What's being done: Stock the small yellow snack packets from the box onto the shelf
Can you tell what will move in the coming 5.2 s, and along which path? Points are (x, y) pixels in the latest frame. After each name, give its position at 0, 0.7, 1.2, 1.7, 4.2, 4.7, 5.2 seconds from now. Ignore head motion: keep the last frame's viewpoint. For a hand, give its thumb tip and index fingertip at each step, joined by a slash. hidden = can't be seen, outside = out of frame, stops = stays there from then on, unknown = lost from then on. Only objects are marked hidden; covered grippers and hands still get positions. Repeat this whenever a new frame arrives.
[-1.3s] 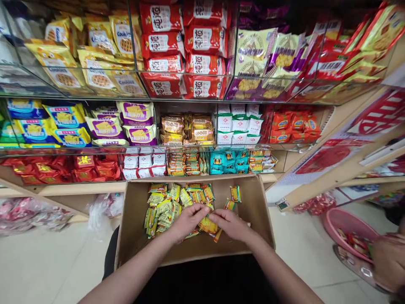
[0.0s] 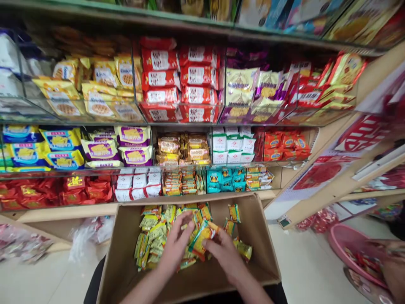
bunch of small yellow snack packets: (202, 239) (205, 198) (194, 183) (189, 183) hidden hidden hidden
bunch of small yellow snack packets: hidden hidden hidden hidden (199, 224) (212, 211) (211, 220)
left hand: (195, 224)/(195, 215) (161, 196)/(162, 192) (149, 192)/(147, 197) (148, 190)/(148, 195) unknown
right hand: (202, 240)/(202, 231) (206, 203)/(204, 193) (196, 183)/(195, 180) (188, 183)/(189, 176) (210, 214)/(209, 218) (226, 200)/(223, 213) (224, 204)/(221, 215)

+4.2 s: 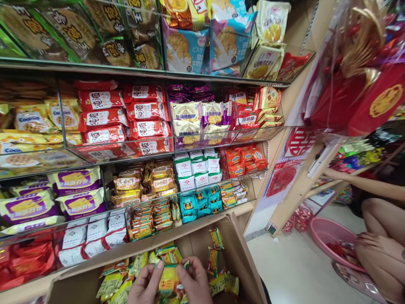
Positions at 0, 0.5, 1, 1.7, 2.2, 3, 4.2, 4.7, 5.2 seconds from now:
bunch of small yellow snack packets: (170, 279) (182, 258) (182, 270) (192, 243) (165, 216) (164, 220) hidden hidden hidden
bunch of small yellow snack packets: hidden hidden hidden hidden hidden hidden (186, 281) (175, 295) (174, 298)
right hand: (181, 262)/(183, 265) (198, 237)/(198, 254) (196, 242)/(196, 257) (189, 254)/(191, 249) (170, 220)/(167, 216) (165, 221)/(164, 214) (191, 279)/(188, 273) (190, 274)/(188, 285) (182, 294)/(178, 294)

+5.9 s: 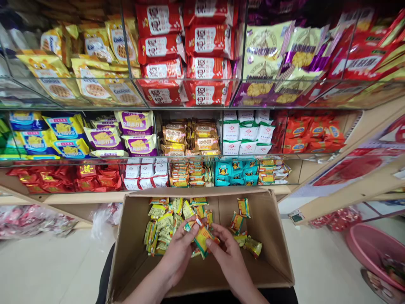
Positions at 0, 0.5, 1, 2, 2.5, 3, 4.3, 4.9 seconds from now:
bunch of small yellow snack packets: (202, 237) (202, 174) (195, 173) (196, 173) (195, 177) (194, 177) hidden hidden
bunch of small yellow snack packets: hidden hidden hidden hidden hidden hidden (211, 236) (222, 231)
left hand: (201, 224)/(201, 216) (156, 178)/(156, 179) (153, 180)/(153, 185) (154, 180)/(152, 187) (154, 179)/(153, 187) (154, 179)/(153, 187) (153, 181)/(152, 187) (207, 231)/(202, 208)
right hand: (207, 238)/(207, 226) (206, 178)/(204, 174) (198, 175)/(197, 170) (202, 184)/(200, 177) (200, 182)/(201, 180) (199, 182)/(199, 180) (218, 251)/(211, 237) (232, 219)/(232, 229)

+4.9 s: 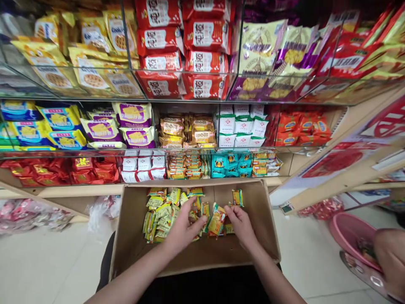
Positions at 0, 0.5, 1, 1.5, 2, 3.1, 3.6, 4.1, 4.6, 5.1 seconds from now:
bunch of small yellow snack packets: (217, 220) (213, 219) (204, 215) (192, 170) hidden hidden hidden hidden hidden hidden
bunch of small yellow snack packets: hidden hidden hidden hidden hidden (202, 223) (206, 224) (205, 219) (215, 209) (206, 212)
left hand: (203, 220)/(199, 199) (211, 220)/(207, 214) (204, 217)/(205, 212) (157, 172)/(156, 170) (154, 172)/(154, 175) (156, 173)/(155, 176) (153, 174)/(154, 163) unknown
right hand: (226, 209)/(227, 219) (224, 206)/(220, 212) (203, 224)/(202, 211) (199, 174)/(197, 170) unknown

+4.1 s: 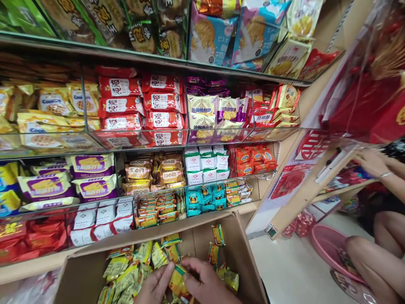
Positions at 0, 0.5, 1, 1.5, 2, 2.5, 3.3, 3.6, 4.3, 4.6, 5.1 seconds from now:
bunch of small yellow snack packets: (179, 282) (189, 265) (179, 271) (170, 222) (163, 209) (162, 213) (163, 214) hidden hidden hidden hidden
bunch of small yellow snack packets: hidden hidden hidden hidden hidden hidden hidden (176, 290) (185, 276) (178, 277) (172, 298)
right hand: (187, 273)/(179, 267) (200, 242)/(194, 253) (186, 261)/(185, 259) (176, 225)/(171, 217) (168, 214)/(164, 211) (167, 215)/(166, 215) (167, 218)/(166, 216) (178, 295)/(173, 288) (185, 281)/(183, 267) (186, 276)/(188, 275) (189, 278)/(180, 294)

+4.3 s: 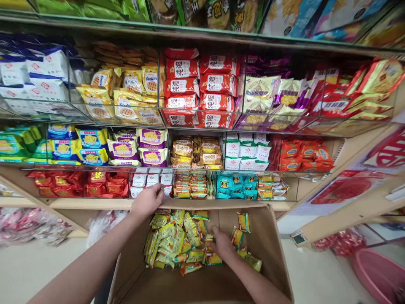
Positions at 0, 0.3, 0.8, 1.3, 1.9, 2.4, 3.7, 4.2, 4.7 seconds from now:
bunch of small yellow snack packets: (210, 239) (211, 235) (206, 248) (203, 246) (203, 249) (207, 249) (202, 183) stops
left hand: (163, 190)/(164, 189) (199, 233)/(199, 220) (197, 231)/(197, 241) (195, 229)/(195, 235) (197, 230)/(193, 239) (203, 228)/(198, 239) (160, 188)/(159, 192) stops
right hand: (211, 243)/(209, 232) (218, 237)/(218, 237) (220, 239)/(210, 248) (217, 246)/(209, 258) (217, 248)/(213, 262) (215, 258)/(212, 246) (206, 181)/(205, 182) unknown

